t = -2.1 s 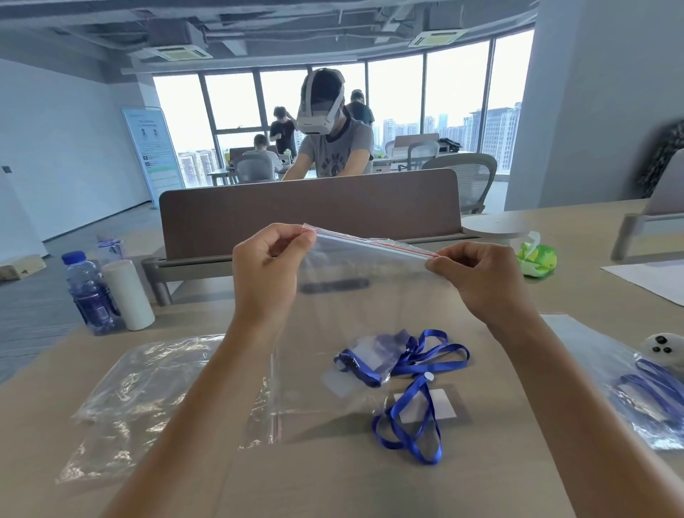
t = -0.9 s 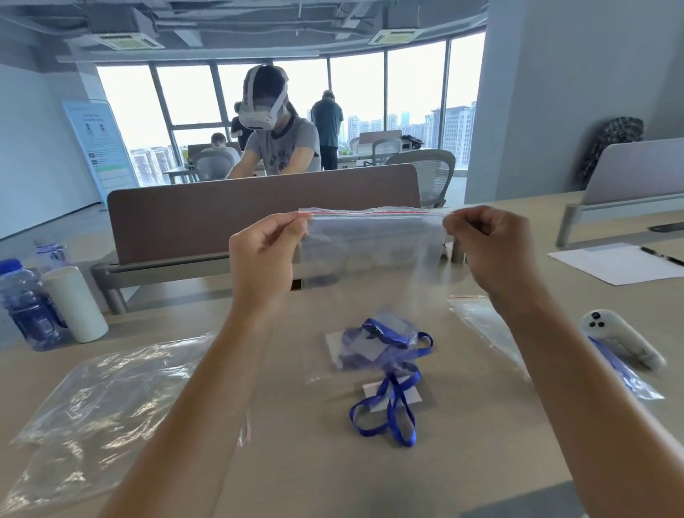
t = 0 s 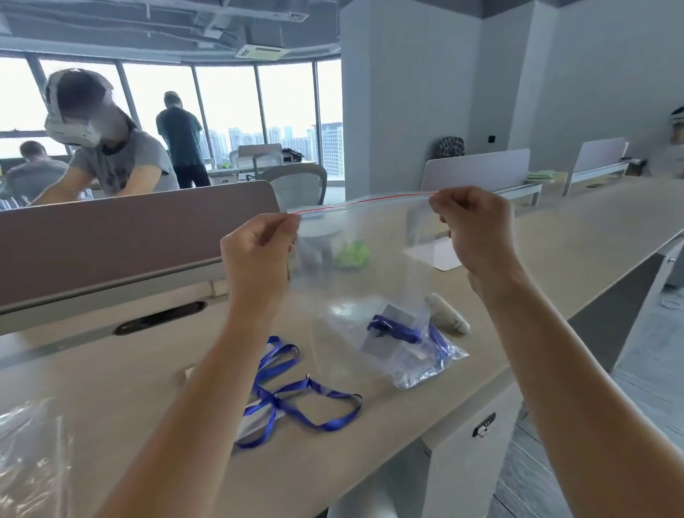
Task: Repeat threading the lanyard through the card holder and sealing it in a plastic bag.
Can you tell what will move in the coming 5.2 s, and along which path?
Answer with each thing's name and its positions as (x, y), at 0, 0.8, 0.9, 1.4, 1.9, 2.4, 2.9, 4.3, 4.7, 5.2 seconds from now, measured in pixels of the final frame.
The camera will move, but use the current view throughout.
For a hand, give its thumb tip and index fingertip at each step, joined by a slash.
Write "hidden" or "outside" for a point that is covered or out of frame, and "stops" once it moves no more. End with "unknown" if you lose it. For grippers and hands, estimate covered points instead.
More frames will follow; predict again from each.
clear zip bag with badge and blue lanyard: (369, 288) (381, 337) (381, 343) (389, 337) stops
card holder with blue lanyard: (280, 414) (280, 414) (280, 414) (280, 414) (266, 415) (267, 416) (266, 414) (268, 385) (268, 389) (257, 386)
left hand: (296, 217)/(300, 217) (314, 298)/(316, 298) (313, 301)/(313, 300) (267, 329)/(263, 326) (237, 429)/(243, 412) (246, 442)/(241, 415) (240, 443)/(241, 408) (227, 392)/(234, 387) (228, 393)/(232, 386) (214, 394)/(220, 388)
right hand: (433, 199)/(433, 203) (375, 273)/(378, 272) (369, 279)/(378, 272) (303, 317)/(306, 311) (281, 399)/(272, 395) (294, 385)/(288, 396) (292, 383)/(290, 396) (323, 379)/(315, 380) (317, 358)/(304, 349) (303, 345)/(291, 341)

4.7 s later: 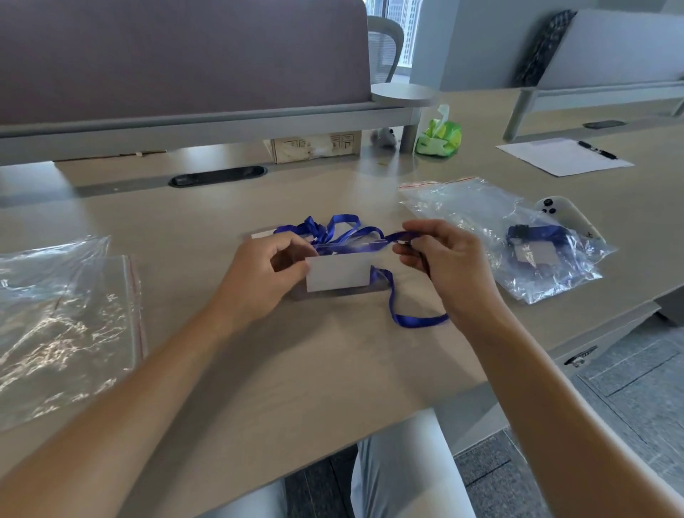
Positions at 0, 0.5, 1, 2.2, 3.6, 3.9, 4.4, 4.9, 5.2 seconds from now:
card holder with blue lanyard: (344, 271) (331, 265) (331, 263) (323, 262) (302, 234) (267, 192) (198, 145) (220, 225) (216, 247)
left hand: (308, 264)/(315, 258) (293, 262)/(302, 257) (291, 260)/(299, 252) (291, 252)/(300, 245) (278, 208)/(280, 203) (245, 152)/(252, 150) (164, 105)/(173, 114) (184, 204)/(194, 204) (194, 252)/(204, 242)
right hand: (420, 244)/(405, 230) (405, 225)/(390, 217) (387, 226)/(381, 207) (337, 239)/(329, 225) (357, 223)/(343, 200) (277, 229)/(260, 224) (283, 220)/(285, 258) (251, 224)/(253, 259) (208, 211)/(220, 236)

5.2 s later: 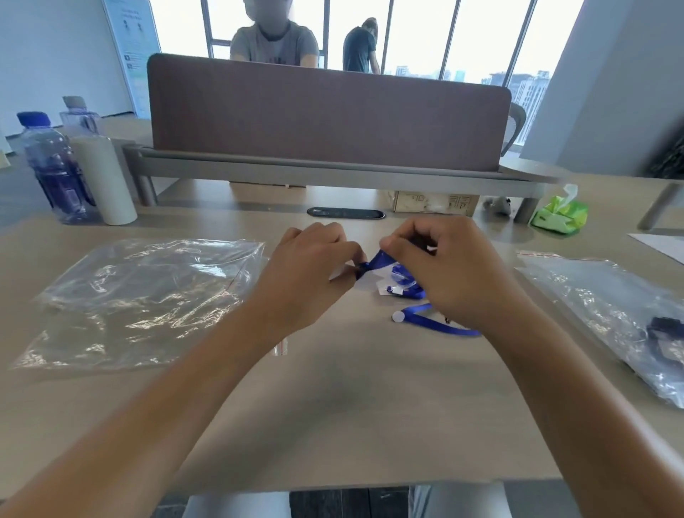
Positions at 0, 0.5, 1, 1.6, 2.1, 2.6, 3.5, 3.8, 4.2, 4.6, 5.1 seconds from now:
card holder with blue lanyard: (370, 267) (354, 303) (322, 261) (335, 291) (330, 318) (333, 319) (337, 314) (299, 299) (285, 264) (292, 269) (293, 278)
left hand: (354, 267)/(361, 261) (338, 291)/(344, 282) (294, 249)/(301, 247) (316, 279)/(314, 281) (324, 310)/(326, 313) (312, 317)/(316, 315) (330, 304)/(328, 295) (292, 291)/(274, 259) (242, 279)/(221, 264) (246, 285)/(220, 275) (266, 289)/(234, 275)
right hand: (387, 237)/(390, 258) (367, 260)/(365, 272) (352, 295)/(352, 312) (352, 299)/(356, 289) (339, 294)/(337, 293) (328, 284)/(329, 275) (347, 298)/(338, 291) (305, 279)/(301, 280) (298, 240)/(295, 242) (307, 247)/(302, 252) (306, 255)/(302, 260)

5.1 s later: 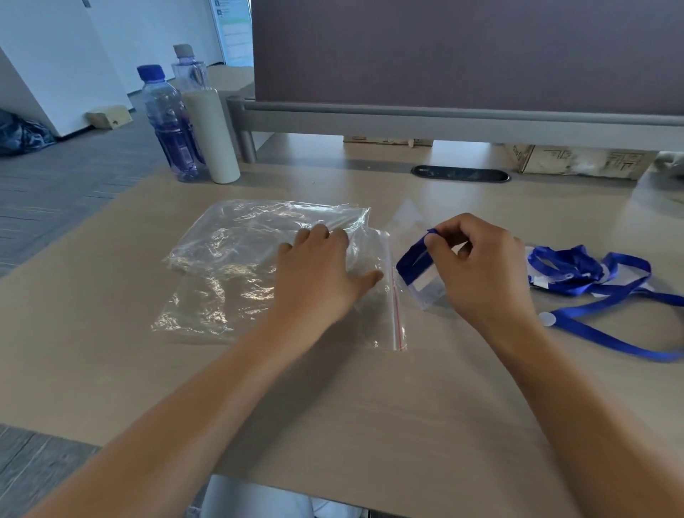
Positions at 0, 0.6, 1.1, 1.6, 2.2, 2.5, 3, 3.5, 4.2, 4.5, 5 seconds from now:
card holder with blue lanyard: (417, 260) (434, 257) (429, 261) (430, 259) (443, 277) (445, 297) (435, 297) (433, 290) (437, 292) (427, 296) (418, 310)
clear zip bag with red strip: (278, 297) (285, 299) (273, 292) (271, 290) (288, 291) (303, 305) (308, 330) (301, 318) (313, 317) (305, 318) (295, 328)
left hand: (382, 269)/(344, 248) (404, 293)/(372, 296) (379, 283)/(367, 289) (382, 280)/(367, 286) (388, 262)/(389, 276) (394, 295)/(405, 297) (411, 315)/(419, 313) (399, 296)/(405, 301) (413, 293)/(427, 294) (407, 302)/(418, 302) (408, 302)/(415, 303)
right hand: (435, 233)/(429, 238) (456, 229)/(449, 233) (449, 235)/(441, 238) (449, 233)/(443, 235) (476, 247)/(464, 256) (472, 266)/(466, 278) (454, 287)/(454, 289) (467, 278)/(453, 282) (452, 286)/(446, 285) (440, 285)/(428, 285) (452, 266)/(421, 264)

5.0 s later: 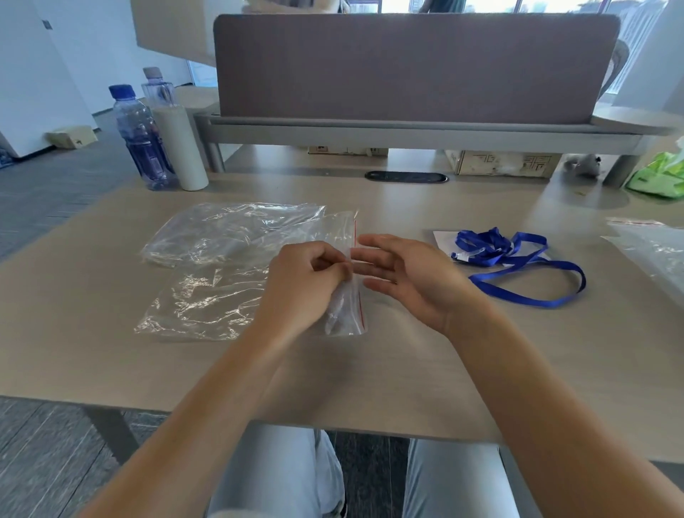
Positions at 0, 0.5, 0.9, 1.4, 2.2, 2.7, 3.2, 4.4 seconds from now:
card holder with blue lanyard: (356, 276) (351, 288) (328, 289) (380, 276) (444, 214) (424, 226) (439, 257) (453, 262)
clear zip bag with red strip: (251, 288) (255, 297) (281, 296) (346, 305) (441, 130) (440, 140) (462, 154) (489, 189)
left hand: (347, 270)/(351, 269) (351, 269)/(359, 271) (338, 229)/(344, 225) (355, 188)/(360, 190) outside outside outside (502, 30)/(510, 30)
right hand: (380, 240)/(358, 241) (356, 303)/(365, 316) (382, 301)/(384, 306) (460, 239)/(451, 234) outside outside outside (543, 55)/(547, 59)

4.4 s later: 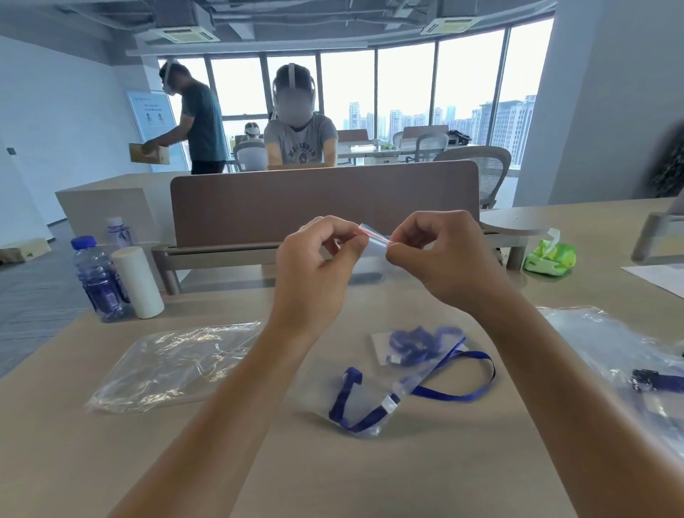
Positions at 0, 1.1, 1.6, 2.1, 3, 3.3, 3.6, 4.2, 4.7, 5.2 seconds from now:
card holder with blue lanyard: (353, 404) (407, 360) (407, 367) (485, 399) outside (676, 419) (666, 420) (674, 394) stops
clear zip bag with red strip: (372, 340) (395, 297) (402, 298) (467, 307) (670, 324) (601, 369) (587, 387) (624, 367) stops
card holder with tangled blue lanyard: (419, 350) (419, 350) (419, 350) (419, 350) (419, 350) (419, 350) (419, 350) (419, 350) (403, 347) (393, 340)
left hand: (360, 237)/(365, 237) (358, 208)/(364, 206) (366, 196)/(372, 193) (419, 202)/(425, 201) (588, 236)/(598, 234) (526, 280)/(528, 282) (512, 301)/(503, 291) (397, 333)/(395, 326) (395, 368)/(383, 334) (387, 348)/(379, 345)
right hand: (390, 248)/(391, 253) (483, 244)/(489, 252) (506, 244)/(504, 248) (612, 235)/(617, 243) outside (638, 263)/(635, 262) (588, 290)/(597, 281) (442, 333)/(445, 317) (412, 361)/(418, 349) (420, 360)/(413, 344)

